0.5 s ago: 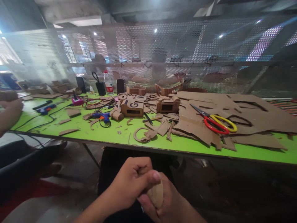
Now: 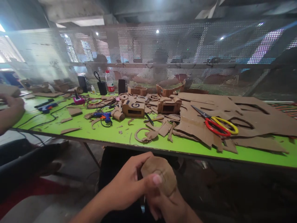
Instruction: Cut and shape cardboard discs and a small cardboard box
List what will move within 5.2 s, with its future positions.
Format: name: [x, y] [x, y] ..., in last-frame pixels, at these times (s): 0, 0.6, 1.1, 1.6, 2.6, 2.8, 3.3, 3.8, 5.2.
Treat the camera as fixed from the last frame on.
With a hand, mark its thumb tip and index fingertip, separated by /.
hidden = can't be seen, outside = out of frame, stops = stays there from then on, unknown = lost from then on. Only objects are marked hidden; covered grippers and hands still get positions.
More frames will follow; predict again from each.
round cardboard disc: [161, 174] [156, 179] [155, 195] [154, 179] [154, 183] [152, 183] [157, 183] [155, 186] [154, 186]
left hand: [165, 175]/[153, 180] [162, 190]/[152, 199] [163, 196]/[148, 208] [152, 166]/[150, 187] [153, 183]/[152, 189] [157, 191]/[153, 189] [150, 178]/[153, 183] [148, 184]/[154, 185] [146, 178]/[147, 184]
right hand: [145, 187]/[152, 214] [157, 174]/[164, 200] [155, 183]/[168, 195] [162, 176]/[165, 199] [159, 186]/[164, 191] [161, 182]/[165, 194] [160, 175]/[162, 185] [158, 181]/[158, 194] [160, 182]/[156, 186]

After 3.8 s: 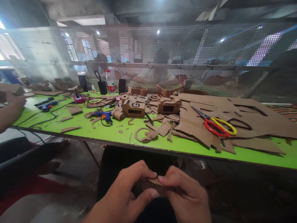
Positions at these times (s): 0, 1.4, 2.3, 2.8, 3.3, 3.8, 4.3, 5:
round cardboard disc: [155, 185] [153, 185] [154, 189] [152, 188] [152, 187] [152, 188] [154, 186] [148, 174]
left hand: [148, 182]/[154, 184] [146, 177]/[147, 182] [146, 183]/[146, 187] [147, 180]/[146, 188] [144, 180]/[146, 191] [149, 181]/[153, 189] [148, 183]/[151, 183] [147, 161]/[142, 173]
right hand: [158, 180]/[158, 192] [160, 181]/[156, 185] [160, 183]/[155, 186] [160, 180]/[157, 184] [161, 179]/[156, 182] [158, 184]/[153, 187] [159, 182]/[154, 185] [154, 167]/[148, 190]

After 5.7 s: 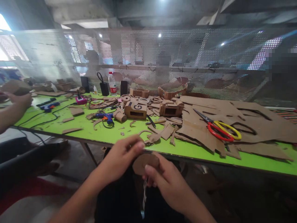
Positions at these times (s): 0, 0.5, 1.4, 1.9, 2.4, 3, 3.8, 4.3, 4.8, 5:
round cardboard disc: [145, 164] [153, 119] [152, 115] [150, 112] [158, 110] [154, 113] [153, 118] stops
small cardboard box marked G: [136, 110] [135, 110] [147, 111] [145, 109] [153, 103] [151, 107] stops
left hand: [142, 137]/[139, 145] [133, 111]/[138, 104] [139, 115]/[146, 113] [139, 114]/[145, 113] [145, 109]/[145, 95] [151, 109]/[146, 101] [154, 115]/[148, 106] [152, 113]/[147, 104] [154, 116]/[148, 103] [153, 116]/[147, 103]
right hand: [145, 165]/[142, 165] [153, 118]/[156, 119] [160, 117]/[153, 114] [157, 116]/[154, 113] [160, 110]/[164, 103] [158, 110]/[158, 108] [158, 110]/[159, 108] [156, 112]/[157, 109] [154, 115]/[156, 103] [154, 115]/[155, 104]

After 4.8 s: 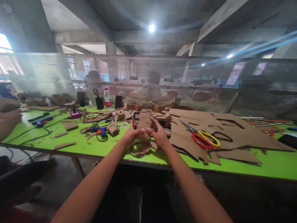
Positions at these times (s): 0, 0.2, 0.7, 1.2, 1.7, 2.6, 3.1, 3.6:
round cardboard disc: [143, 131] [143, 131] [143, 132] [143, 131] [138, 127] [128, 126] [126, 126] [137, 126]
small cardboard box marked G: [142, 122] [142, 122] [143, 122] [142, 122] [136, 119] [126, 134] [126, 134] hidden
scissors with red and yellow handles: [200, 136] [200, 136] [200, 136] [200, 136] [200, 136] [199, 131] [199, 129] [193, 150]
left hand: [145, 129]/[140, 118] [145, 129]/[140, 117] [143, 127]/[140, 119] [144, 126]/[140, 118] [139, 123]/[138, 118] [131, 123]/[131, 121] [127, 128]/[126, 125] [140, 126]/[138, 119]
right hand: [145, 128]/[148, 117] [145, 128]/[147, 118] [145, 130]/[148, 119] [144, 132]/[148, 119] [172, 124]/[173, 122] unknown

